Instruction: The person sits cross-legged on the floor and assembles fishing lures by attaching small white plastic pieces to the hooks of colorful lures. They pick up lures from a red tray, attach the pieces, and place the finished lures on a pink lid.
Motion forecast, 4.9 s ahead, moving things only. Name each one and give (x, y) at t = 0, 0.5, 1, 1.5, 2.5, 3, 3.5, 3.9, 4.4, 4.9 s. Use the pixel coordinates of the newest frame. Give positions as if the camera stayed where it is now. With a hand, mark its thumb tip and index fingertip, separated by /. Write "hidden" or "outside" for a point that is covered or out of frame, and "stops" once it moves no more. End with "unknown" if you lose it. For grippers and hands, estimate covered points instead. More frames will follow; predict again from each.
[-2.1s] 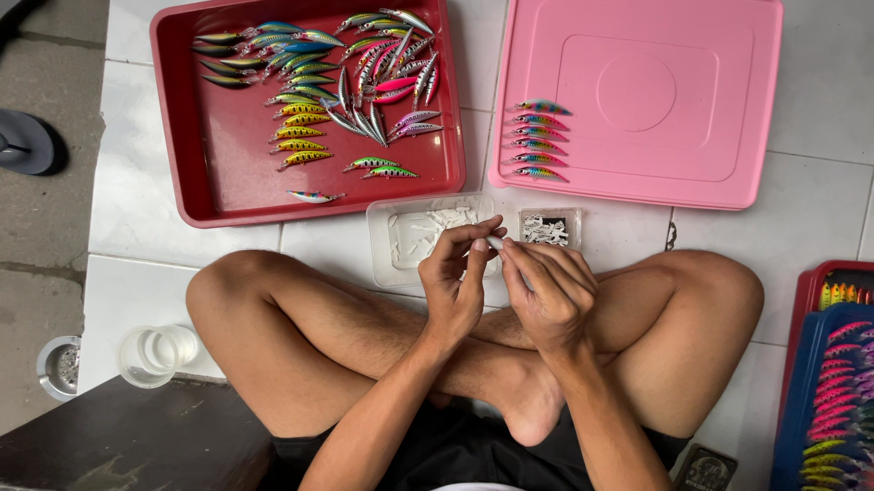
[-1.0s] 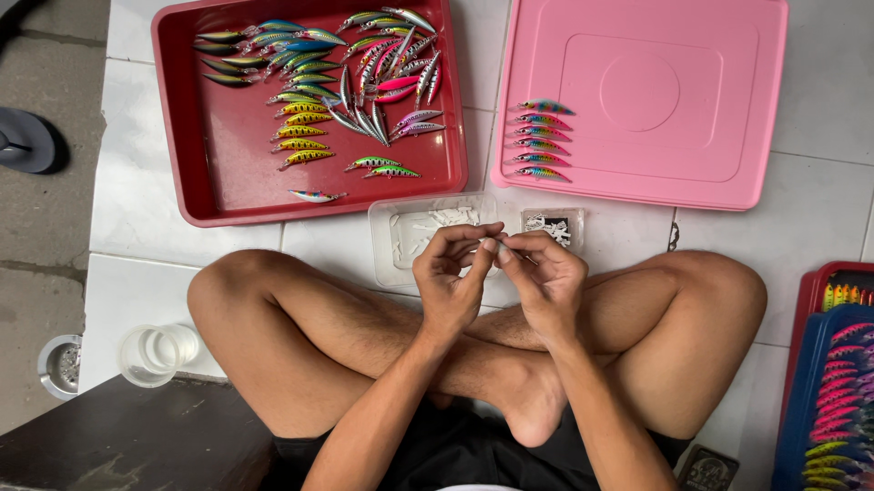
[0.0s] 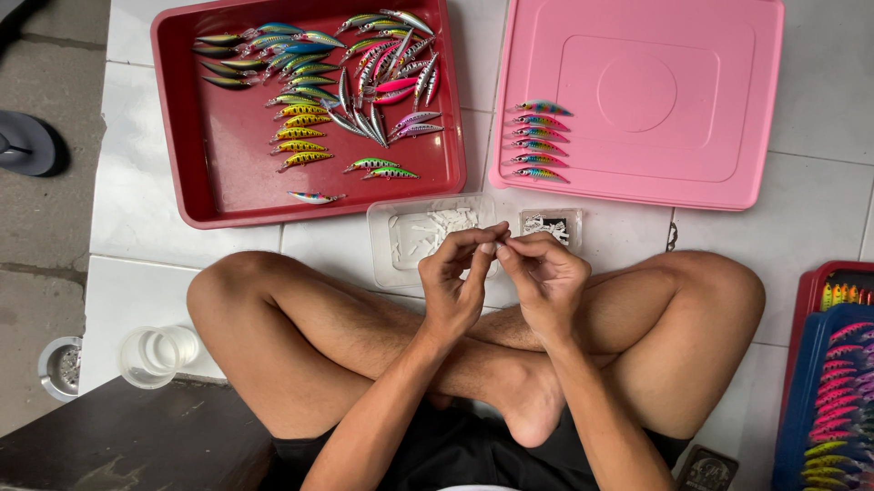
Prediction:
rainbow fishing lure with white belly: (494, 245) (492, 241) (493, 249) (472, 242) (541, 89) (545, 93) stops
left hand: (489, 241)/(494, 237) (497, 242)/(491, 228) (474, 228)/(476, 223) (474, 230)/(457, 216) (494, 228)/(491, 214) (497, 228)/(496, 220) (482, 221)/(485, 218) stops
right hand: (501, 247)/(508, 243) (502, 250)/(503, 239) (521, 238)/(510, 232) (511, 246)/(498, 233) (562, 94)/(560, 84) (561, 99)/(559, 89) (593, 91)/(589, 89) (554, 230)/(545, 218) (548, 230)/(546, 229) (550, 227)/(547, 225)

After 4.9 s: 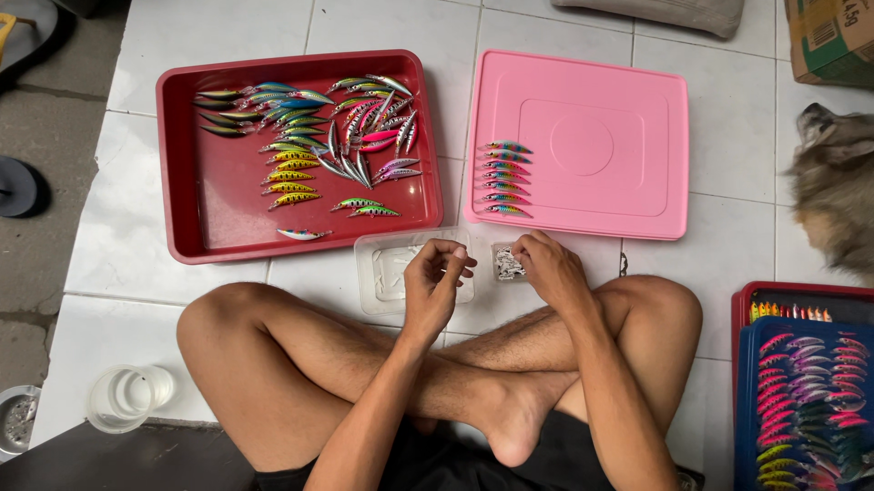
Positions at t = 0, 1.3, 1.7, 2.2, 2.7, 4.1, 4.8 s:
small white plastic piece: hidden (485, 267) (486, 269) (457, 268) (442, 268) (472, 266) (484, 261)
left hand: (463, 249)/(465, 251) (479, 272)/(484, 271) (483, 273)/(485, 269) (447, 256)/(442, 252) (438, 253)/(432, 249) (472, 266)/(475, 271) (419, 279)/(420, 281)
right hand: (519, 258)/(516, 256) (491, 271)/(490, 264) (494, 270)/(488, 261) (462, 274)/(458, 270) (448, 287)/(442, 273) (479, 273)/(474, 268) (490, 264)/(486, 259)

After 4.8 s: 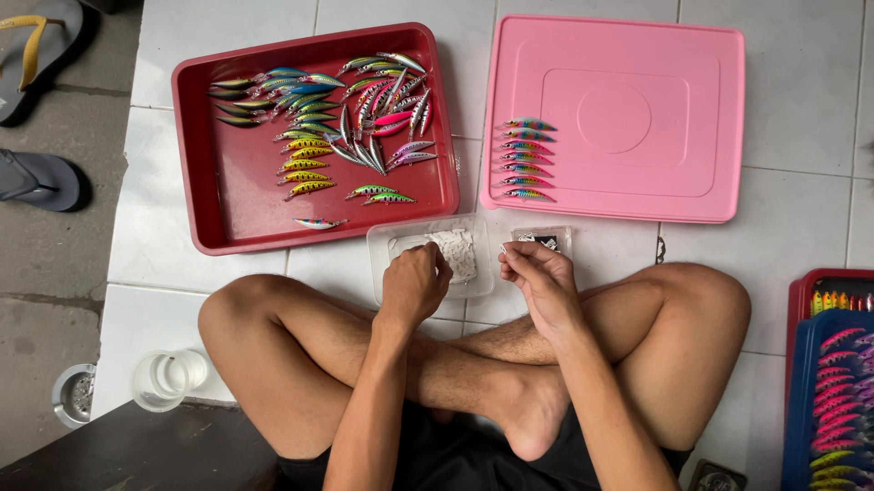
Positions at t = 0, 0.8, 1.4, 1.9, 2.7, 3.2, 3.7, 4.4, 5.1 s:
rainbow fishing lure with white belly: (318, 224) (318, 224) (318, 224) hidden hidden (349, 195) (490, 273) (492, 262) (490, 257)
left hand: (435, 267)/(437, 270) (438, 266)/(447, 246) (444, 260)/(451, 258) (338, 200)/(342, 204) (329, 218)/(327, 210) (349, 185)/(353, 188) (479, 255)/(481, 245) (475, 247)/(477, 233) (474, 246)/(476, 233)
right hand: (508, 252)/(505, 246) (506, 253)/(503, 248) (504, 254)/(501, 248) (503, 253)/(502, 246) (498, 260)/(497, 252) (504, 259)/(501, 251) (517, 254)/(516, 245) (495, 262)/(490, 261) (498, 260)/(499, 258)

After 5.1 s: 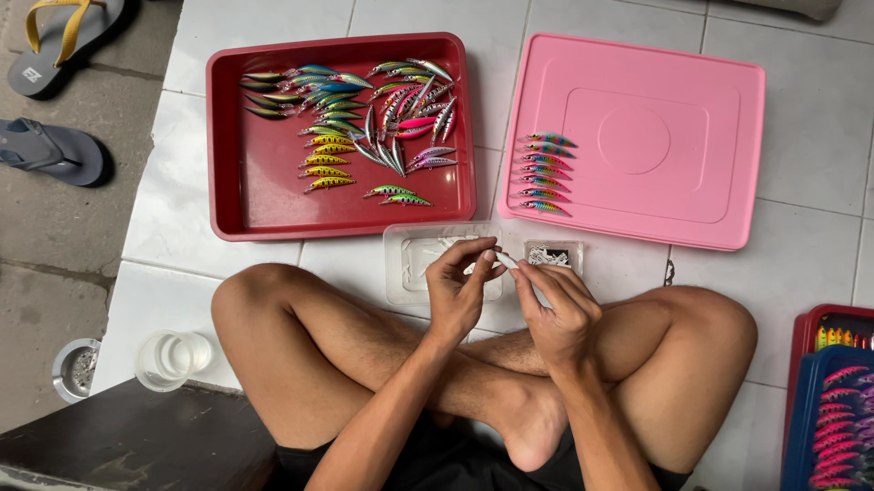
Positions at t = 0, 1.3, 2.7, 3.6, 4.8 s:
rainbow fishing lure with white belly: (508, 262) (505, 266) (504, 262) (560, 118) (560, 125)
left hand: (491, 251)/(494, 239) (509, 262)/(495, 244) (485, 243)/(486, 234) (513, 252)/(499, 249) (461, 270)/(459, 274)
right hand: (516, 265)/(518, 263) (517, 267)/(509, 262) (507, 272)/(513, 257) (574, 123)/(571, 117) (575, 124)/(570, 120)

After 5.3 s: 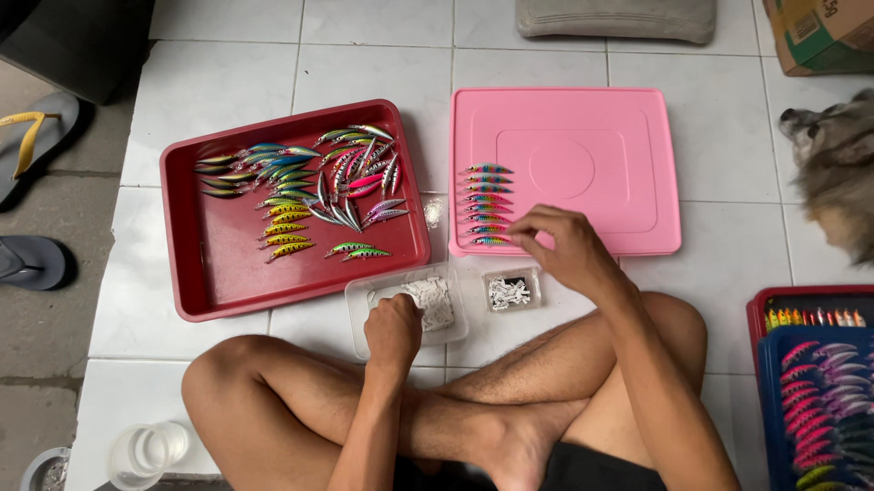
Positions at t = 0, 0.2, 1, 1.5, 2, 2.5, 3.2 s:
left hand: (413, 314)/(408, 315) (420, 306)/(412, 313) (429, 316)/(422, 321) (428, 319)/(419, 302) (431, 314)/(424, 301) (438, 313)/(429, 302) (442, 310)/(433, 301)
right hand: (516, 234)/(504, 235) (524, 294)/(519, 297) (517, 295)/(510, 289) (512, 299)/(507, 292) (517, 293)/(514, 290) stops

